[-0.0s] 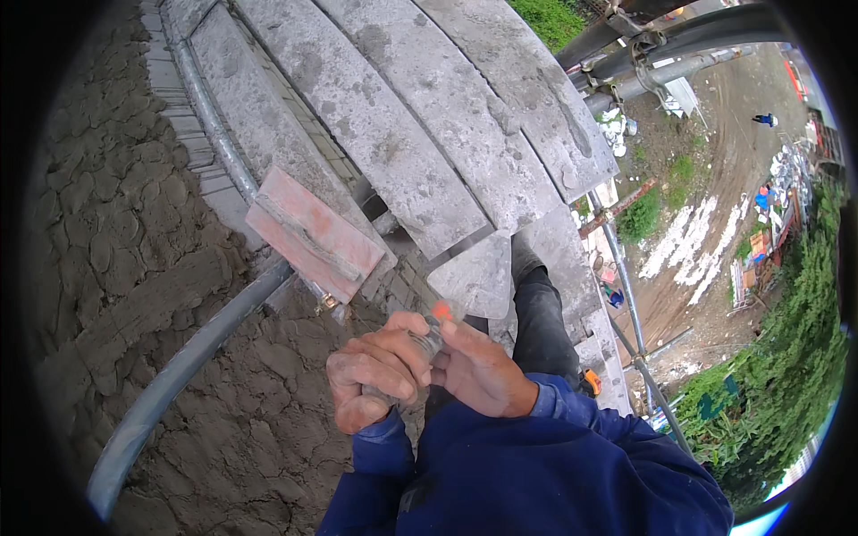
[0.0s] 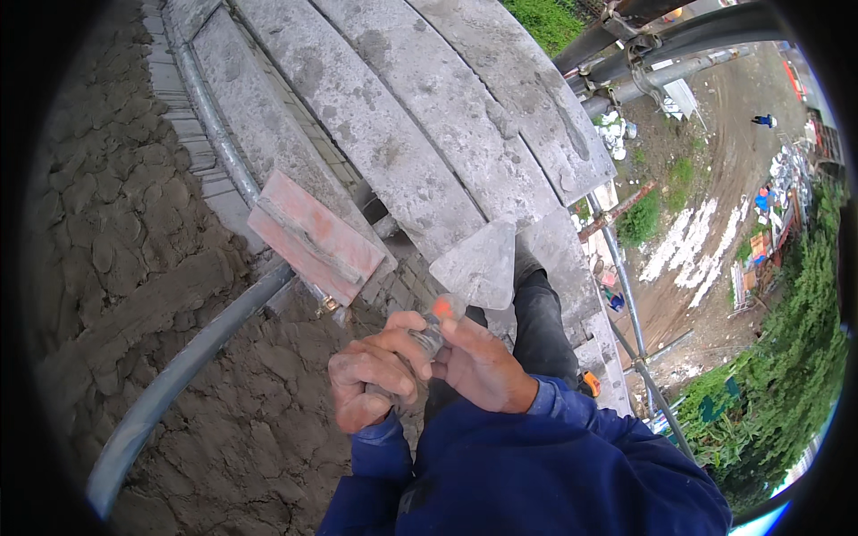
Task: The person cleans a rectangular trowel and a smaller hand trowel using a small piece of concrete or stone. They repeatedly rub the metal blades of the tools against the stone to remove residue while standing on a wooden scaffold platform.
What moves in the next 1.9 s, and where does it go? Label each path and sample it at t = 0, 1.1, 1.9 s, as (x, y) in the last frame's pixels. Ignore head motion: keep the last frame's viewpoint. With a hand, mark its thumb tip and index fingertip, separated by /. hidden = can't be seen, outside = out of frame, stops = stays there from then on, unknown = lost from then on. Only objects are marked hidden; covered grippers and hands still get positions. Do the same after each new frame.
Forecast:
small metal hand trowel: (463, 287) (293, 260) (298, 251)
left hand: (386, 406)/(405, 390) (339, 278)/(325, 285) (346, 266)/(334, 270)
right hand: (452, 320)/(423, 316) (541, 297)/(546, 284) (563, 331)/(566, 317)

